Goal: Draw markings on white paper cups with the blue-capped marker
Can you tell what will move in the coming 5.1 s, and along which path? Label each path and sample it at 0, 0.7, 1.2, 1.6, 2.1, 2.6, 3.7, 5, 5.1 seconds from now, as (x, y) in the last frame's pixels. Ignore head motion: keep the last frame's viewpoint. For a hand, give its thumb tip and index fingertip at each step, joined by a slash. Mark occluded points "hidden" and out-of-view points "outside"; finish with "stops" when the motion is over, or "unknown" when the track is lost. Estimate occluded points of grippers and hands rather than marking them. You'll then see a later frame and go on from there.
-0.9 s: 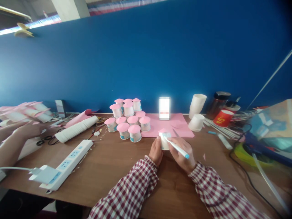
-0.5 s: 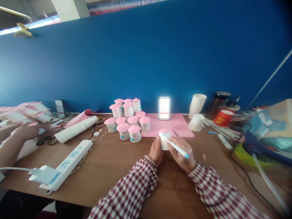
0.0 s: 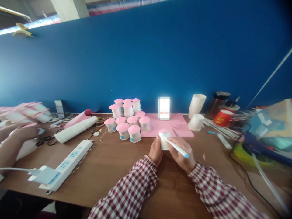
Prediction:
white marker with blue end: (177, 148) (178, 148) (178, 148) (179, 147) (180, 147) (182, 146) (185, 144) stops
right hand: (170, 144)/(168, 140) (170, 144)/(167, 140) (170, 144)/(168, 140) (171, 144)/(169, 141) (172, 143)/(170, 141) (173, 143)/(171, 141) (175, 140)/(174, 138) stops

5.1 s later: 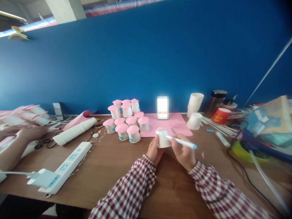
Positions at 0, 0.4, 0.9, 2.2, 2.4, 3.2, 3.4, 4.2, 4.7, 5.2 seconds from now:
white marker with blue end: (182, 142) (182, 142) (182, 142) (183, 141) (184, 141) (181, 140) (177, 145) (175, 144) (175, 143) (178, 147)
left hand: (158, 134)/(166, 133) (158, 134)/(166, 133) (158, 134)/(166, 134) (158, 134)/(166, 134) (158, 134)/(166, 134) (152, 131)/(159, 130) (151, 131)/(160, 129) (151, 132)/(157, 130) (152, 132)/(158, 130) (153, 133)/(156, 130)
right hand: (173, 139)/(172, 138) (172, 140)/(172, 139) (172, 140)/(171, 139) (174, 139)/(173, 139) (174, 139)/(173, 139) (175, 136)/(173, 131) (171, 139)/(168, 135) (170, 140)/(166, 135) (170, 139)/(167, 134) (169, 144)/(166, 139)

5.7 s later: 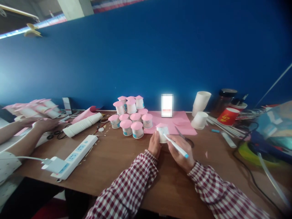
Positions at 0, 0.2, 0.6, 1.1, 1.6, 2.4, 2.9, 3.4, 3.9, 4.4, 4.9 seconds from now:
white marker with blue end: (177, 147) (177, 146) (176, 146) (178, 147) (185, 139) (182, 142) (181, 141) stops
white paper cup with pink top: (163, 133) (163, 133) (163, 133) (163, 133) (148, 139) (112, 129) (114, 128) stops
left hand: (158, 130)/(164, 132) (158, 130)/(163, 132) (158, 131)/(164, 131) (158, 131)/(164, 131) (141, 136)/(148, 133) (118, 131)/(110, 130) (120, 131)/(110, 128) (120, 133)/(109, 127) (120, 133)/(107, 125) (112, 134)/(100, 129) (170, 141)/(165, 128)
right hand: (170, 142)/(167, 137) (171, 142)/(167, 137) (170, 142)/(166, 137) (171, 142)/(167, 137) (180, 134)/(178, 128) (175, 137)/(174, 131) stops

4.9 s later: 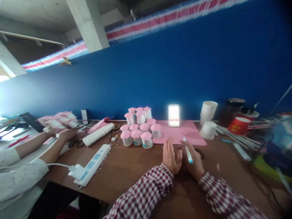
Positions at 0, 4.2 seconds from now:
white marker with blue end: (188, 152) (192, 132)
white paper cup with pink top: (141, 117) (179, 126)
left hand: (179, 152)/(174, 139) (170, 142)/(171, 138)
right hand: (183, 148)/(181, 142) (179, 132)/(189, 123)

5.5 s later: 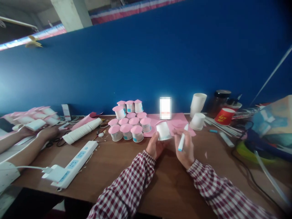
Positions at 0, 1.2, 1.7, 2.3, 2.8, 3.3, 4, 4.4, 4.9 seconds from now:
right hand: (176, 135)/(177, 131) (174, 138)/(175, 135) (174, 138)/(174, 137) (173, 140)/(173, 139) stops

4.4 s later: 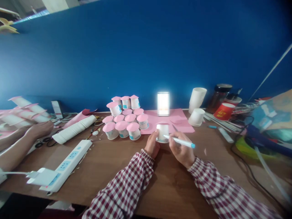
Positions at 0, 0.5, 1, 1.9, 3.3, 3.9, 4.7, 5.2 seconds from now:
white marker with blue end: (181, 142) (180, 141) (181, 140) (184, 137) stops
right hand: (171, 138)/(170, 138) (170, 138)/(170, 137) (171, 137)/(171, 137) (175, 134)/(174, 135) stops

